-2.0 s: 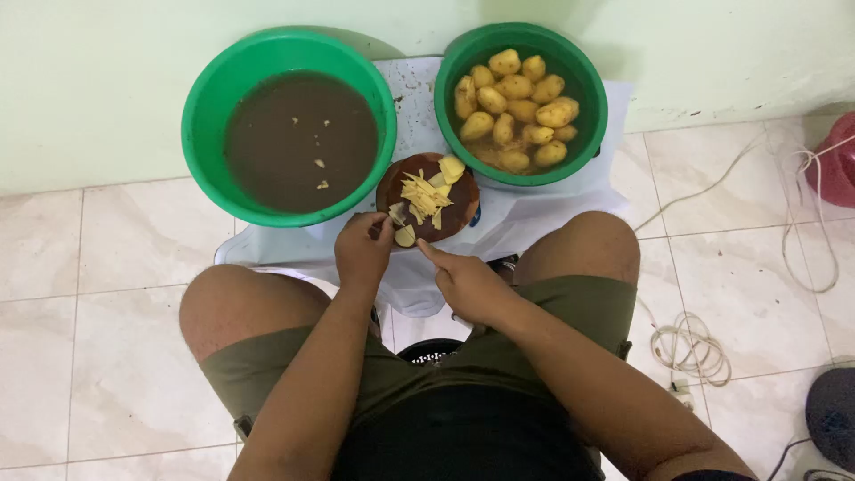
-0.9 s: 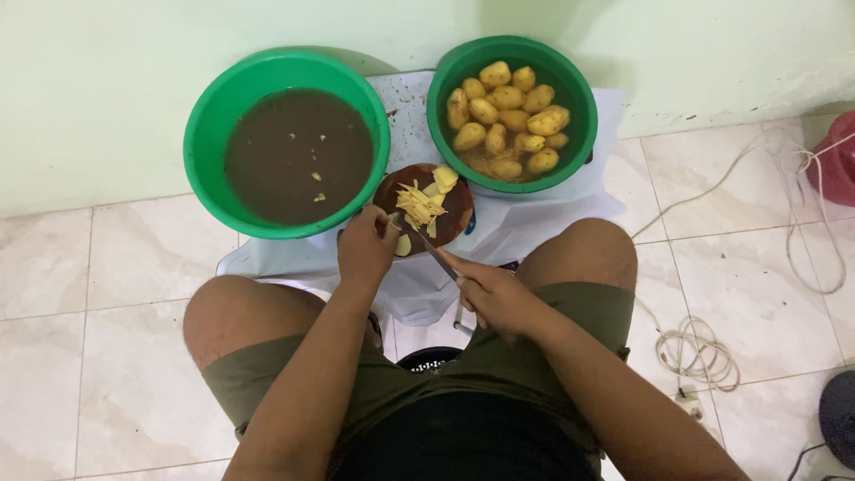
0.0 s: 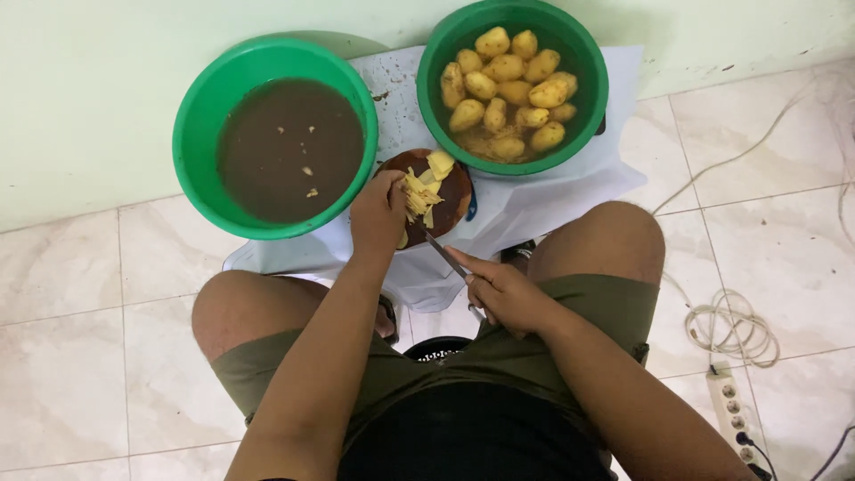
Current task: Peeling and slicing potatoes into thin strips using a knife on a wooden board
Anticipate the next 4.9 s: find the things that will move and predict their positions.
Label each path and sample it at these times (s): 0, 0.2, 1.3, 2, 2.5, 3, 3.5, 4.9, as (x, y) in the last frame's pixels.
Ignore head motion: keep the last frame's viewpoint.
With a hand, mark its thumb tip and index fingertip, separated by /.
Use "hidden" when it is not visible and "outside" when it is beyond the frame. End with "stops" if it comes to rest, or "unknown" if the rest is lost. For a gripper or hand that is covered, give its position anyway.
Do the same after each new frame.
kitchen knife: (450, 259) (448, 260) (451, 259) (451, 254) (450, 253) (450, 254) (446, 253) (419, 244)
left hand: (397, 184)/(404, 176) (403, 178)/(409, 171) (396, 225)/(388, 199) (375, 232)/(378, 213) (381, 221)/(398, 189) (396, 250)/(389, 235) (391, 253)/(389, 228) (392, 239)/(384, 224)
right hand: (475, 280)/(447, 250) (474, 281)/(446, 252) (475, 277)/(447, 250) (476, 276)/(450, 248) (475, 278)/(450, 249) (475, 278)/(449, 248) (474, 279)/(447, 251) (452, 278)/(426, 245)

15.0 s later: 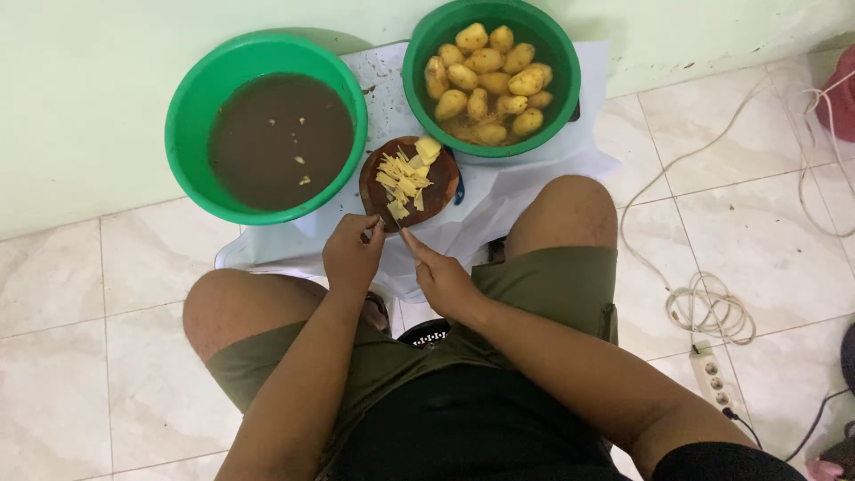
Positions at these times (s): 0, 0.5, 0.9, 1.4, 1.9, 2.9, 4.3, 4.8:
kitchen knife: (401, 230) (395, 237) (392, 234) (411, 231) (454, 206) (470, 198) (431, 248) (426, 236)
wedge-shaped potato slice: hidden hidden hidden (420, 160) (420, 160) (419, 171) (365, 210) (379, 220)
pile of thin potato strips: (402, 179) (402, 179) (402, 179) (400, 182) (400, 187) (410, 198) (410, 198) (401, 189)
left hand: (375, 225)/(374, 223) (373, 223)/(370, 221) (373, 223)/(370, 222) (377, 216)/(372, 218) (392, 214)/(385, 201) (411, 171)/(400, 172) (359, 225)/(350, 200) (373, 228)/(367, 219)
right hand: (423, 266)/(402, 230) (423, 272)/(400, 238) (419, 274)/(398, 238) (431, 253)/(412, 221) (466, 228)/(458, 190) (481, 220)/(474, 186) (444, 261)/(423, 232) (446, 251)/(425, 224)

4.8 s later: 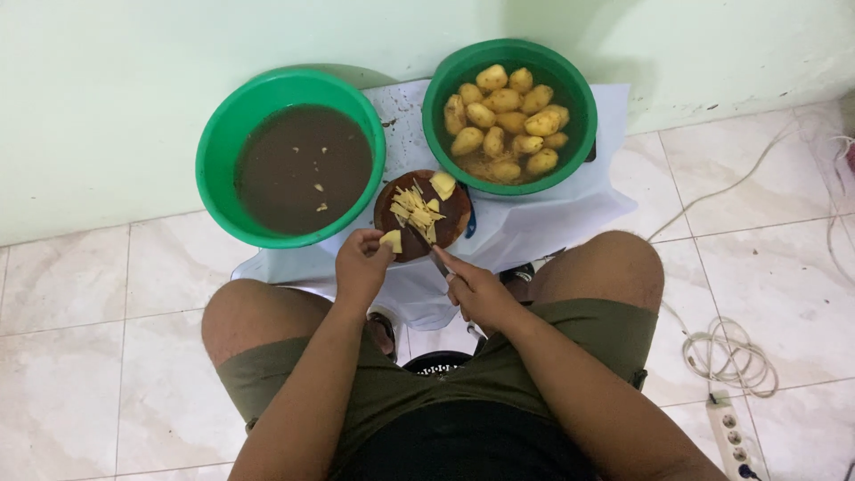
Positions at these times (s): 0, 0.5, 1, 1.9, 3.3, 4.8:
kitchen knife: (437, 259) (426, 260) (414, 254) (417, 244) stops
right hand: (455, 276)/(436, 248) (444, 285)/(425, 253) (442, 288)/(421, 256) (440, 280)/(421, 244) (442, 289)/(422, 250) (444, 288)/(427, 251)

